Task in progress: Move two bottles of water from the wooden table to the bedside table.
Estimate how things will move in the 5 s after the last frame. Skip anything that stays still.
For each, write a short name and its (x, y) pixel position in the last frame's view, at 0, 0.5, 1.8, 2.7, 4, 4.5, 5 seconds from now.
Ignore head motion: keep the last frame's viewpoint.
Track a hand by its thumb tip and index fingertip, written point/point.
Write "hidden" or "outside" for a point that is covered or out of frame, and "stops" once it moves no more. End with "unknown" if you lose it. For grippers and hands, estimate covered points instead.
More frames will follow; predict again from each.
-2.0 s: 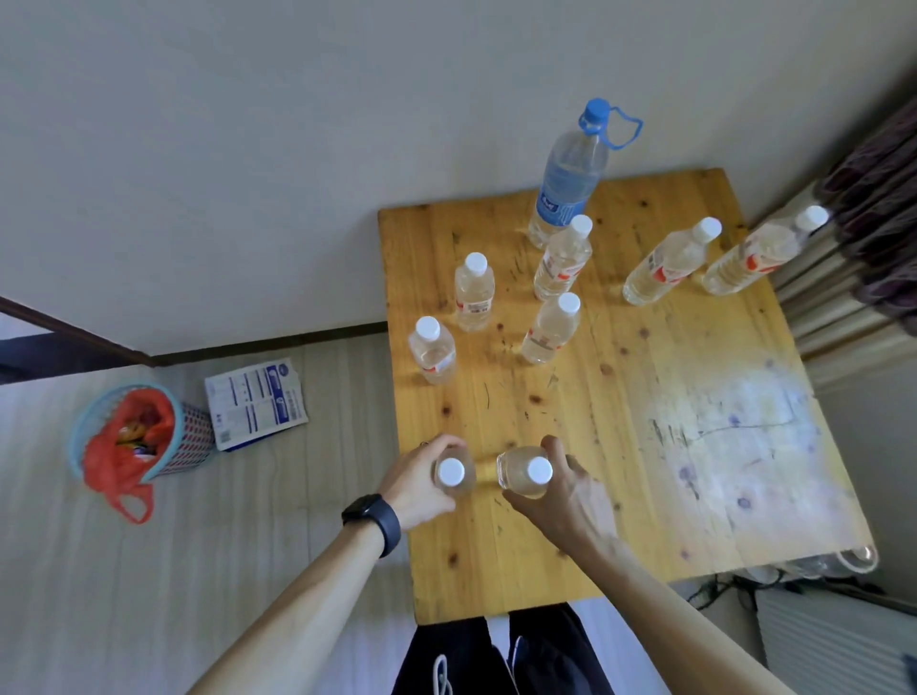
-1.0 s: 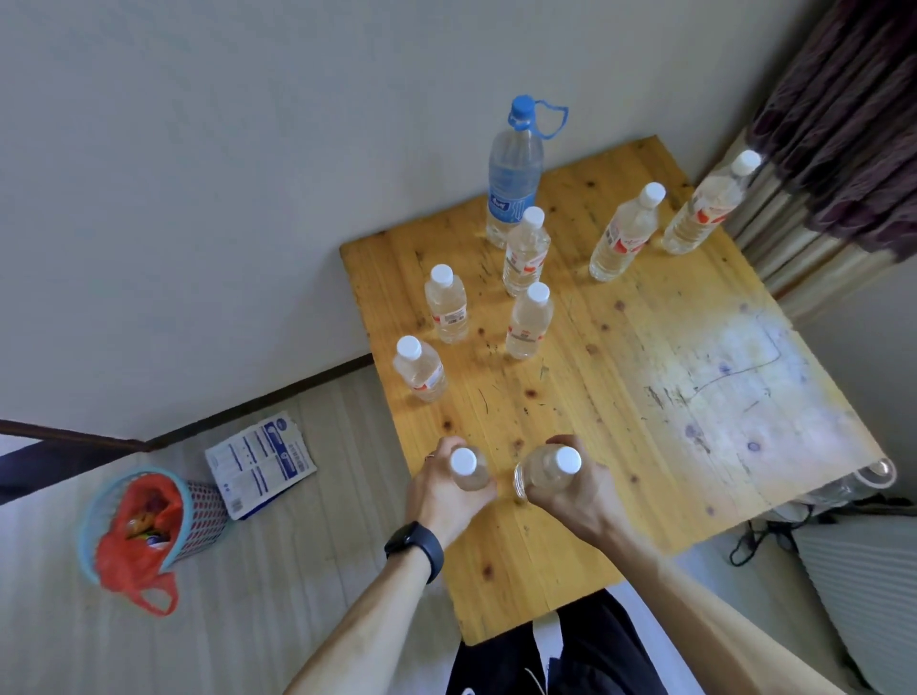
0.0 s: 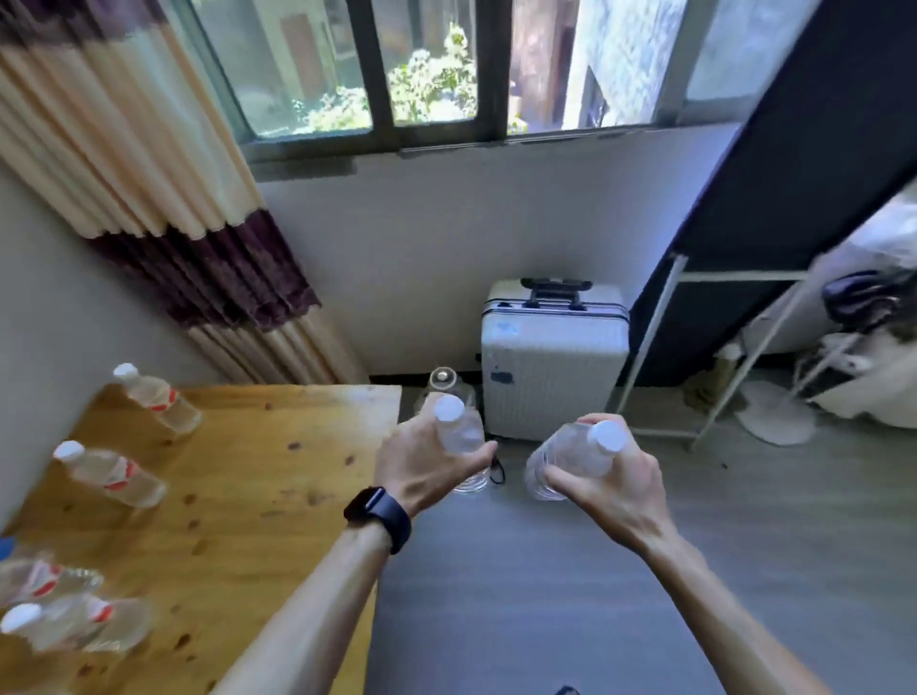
small clear water bottle with white cap: (461, 441) (890, 373) outside outside hidden outside outside
small clear water bottle with white cap: (573, 457) outside outside hidden hidden outside outside
left hand: (496, 444)/(458, 424) outside/(867, 356) outside outside unknown
right hand: (548, 477)/(580, 434) outside outside unknown

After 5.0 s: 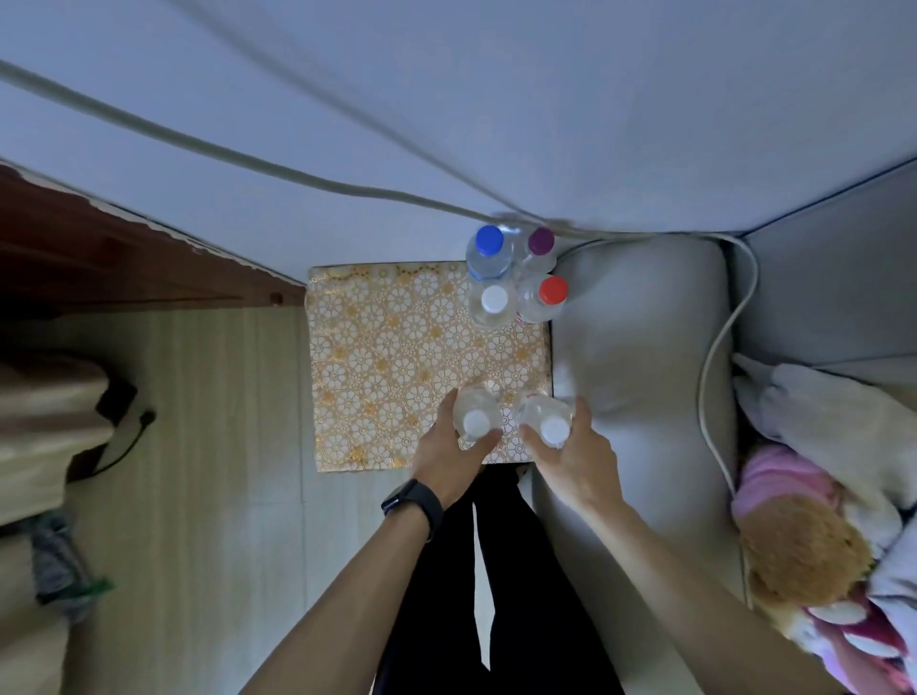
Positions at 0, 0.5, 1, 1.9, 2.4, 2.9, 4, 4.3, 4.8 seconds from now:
small clear water bottle with white cap: (477, 411) (497, 368) (497, 347) (491, 369) hidden hidden hidden hidden hidden
small clear water bottle with white cap: (545, 418) (550, 375) (546, 342) (545, 348) (545, 348) hidden hidden hidden hidden
left hand: (502, 428)/(456, 385) (516, 386)/(484, 342) (515, 364)/(485, 330) (449, 377)/(432, 325) (37, 493)/(24, 423) outside unknown
right hand: (525, 425)/(571, 401) (533, 387)/(559, 363) (532, 347)/(553, 334) (526, 417)/(524, 367) (115, 522)/(82, 480) outside unknown

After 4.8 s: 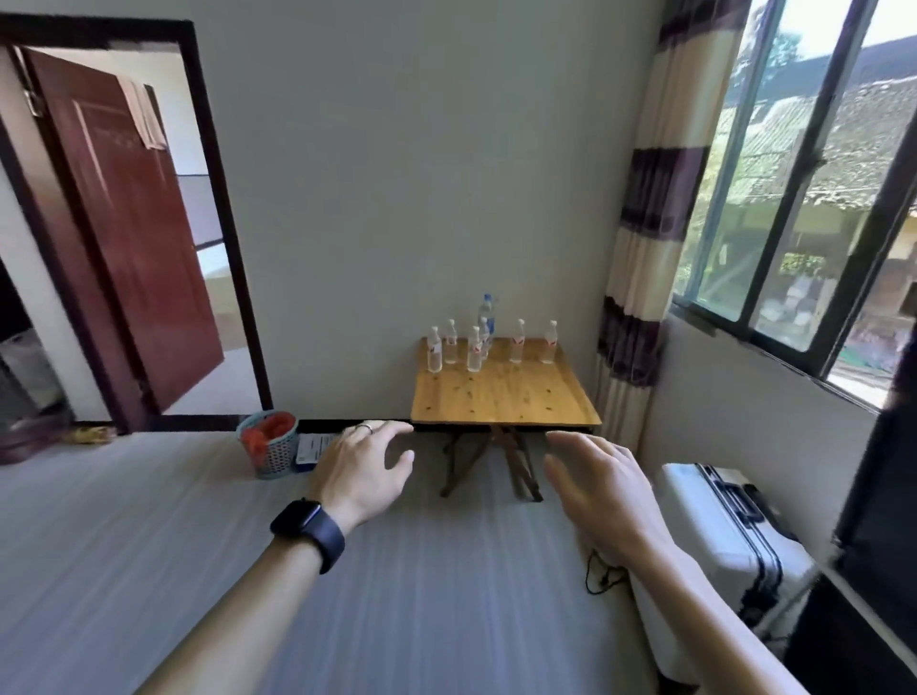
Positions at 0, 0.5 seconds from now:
left hand: (408, 453)/(410, 430) (449, 370)/(449, 359)
right hand: (549, 462)/(546, 433) (531, 372)/(532, 360)

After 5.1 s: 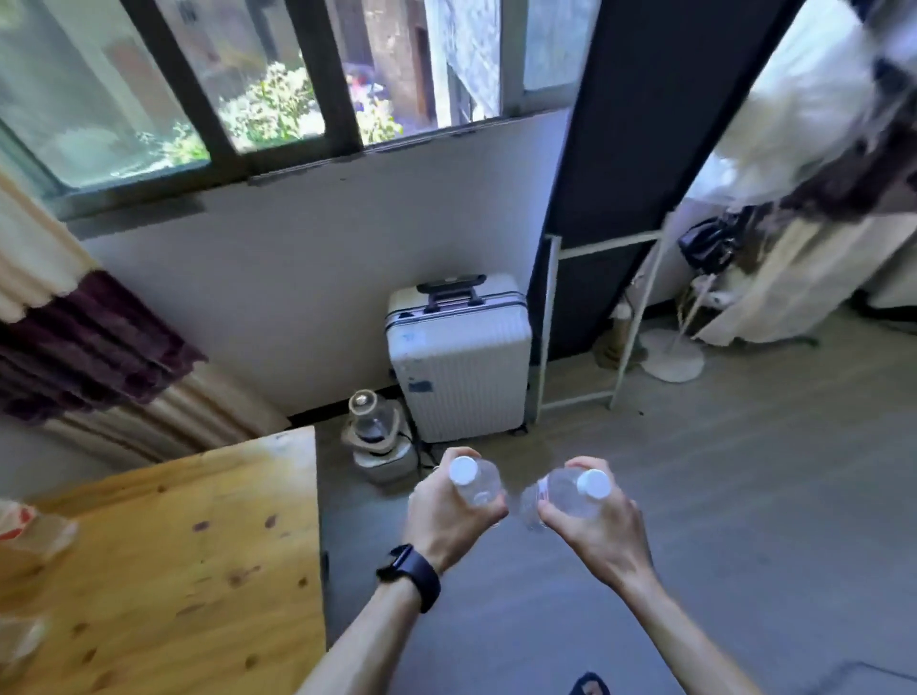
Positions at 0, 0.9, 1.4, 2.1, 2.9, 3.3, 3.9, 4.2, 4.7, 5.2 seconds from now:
small clear water bottle with white cap: (476, 483) outside outside outside outside outside outside outside outside outside
small clear water bottle with white cap: (565, 494) outside outside outside outside outside outside outside outside outside
left hand: (503, 495)/(481, 466) outside outside outside outside outside outside outside outside outside
right hand: (538, 500)/(569, 477) outside outside outside outside outside outside outside outside outside

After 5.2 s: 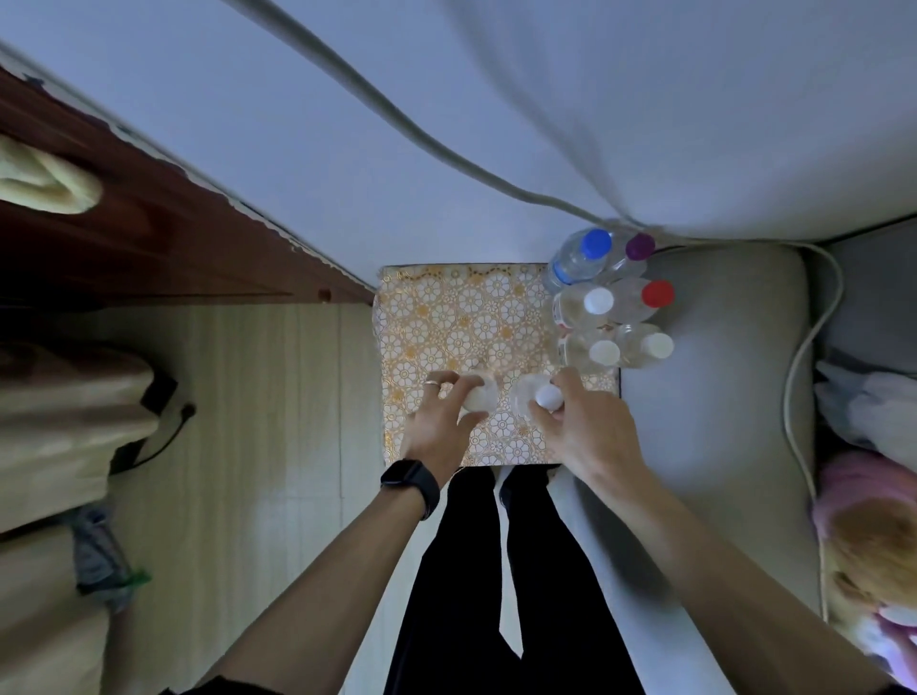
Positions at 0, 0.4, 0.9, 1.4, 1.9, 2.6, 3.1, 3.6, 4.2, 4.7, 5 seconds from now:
small clear water bottle with white cap: (479, 396) (496, 286) (493, 254) (489, 261) (489, 261) hidden hidden hidden hidden hidden hidden
small clear water bottle with white cap: (536, 396) (537, 285) (529, 257) (537, 259) (537, 259) hidden hidden hidden hidden hidden hidden
left hand: (483, 411)/(480, 387) (499, 299)/(496, 277) (495, 264)/(493, 240) (481, 306)/(460, 264) (410, 448)/(403, 396) outside unknown
right hand: (533, 397)/(557, 385) (532, 289)/(560, 267) (531, 251)/(555, 224) (542, 294)/(561, 260) (554, 455)/(548, 415) outside unknown

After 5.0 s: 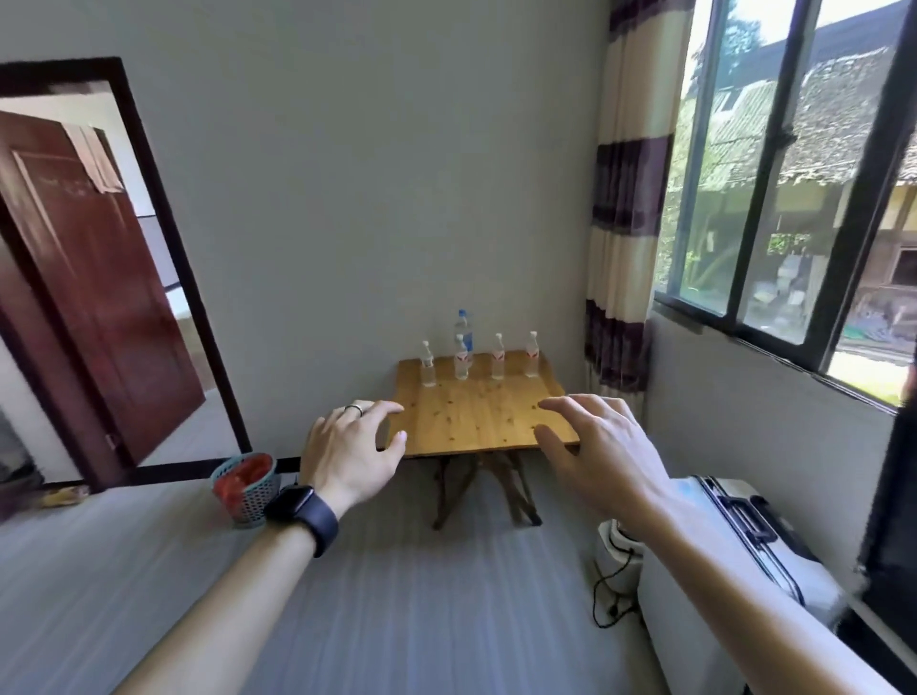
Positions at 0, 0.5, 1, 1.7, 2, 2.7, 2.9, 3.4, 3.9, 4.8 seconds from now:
small clear water bottle with white cap: (427, 364) (427, 364) (427, 364) (427, 364) (426, 362) (427, 378) (428, 384) (430, 407) (429, 411) (467, 394)
small clear water bottle with white cap: (461, 358) (461, 358) (461, 358) (461, 358) (461, 358) (460, 358) (459, 358) (455, 383) (456, 385) (494, 379)
left hand: (401, 436)/(399, 415) (415, 368)/(411, 361) (414, 349)/(414, 344) (421, 329)/(419, 327) (427, 333)/(420, 330) (431, 340)/(428, 345) (430, 347)/(428, 348) (427, 368)/(432, 365) (437, 371)/(427, 367) (467, 354)/(463, 352)
right hand: (539, 428)/(539, 404) (500, 355)/(502, 345) (478, 335)/(481, 332) (462, 323)/(465, 320) (457, 330)/(465, 325) (454, 340)/(458, 338) (454, 340)/(458, 340) (448, 362)/(453, 361) (441, 364)/(454, 360) (477, 356)/(490, 352)

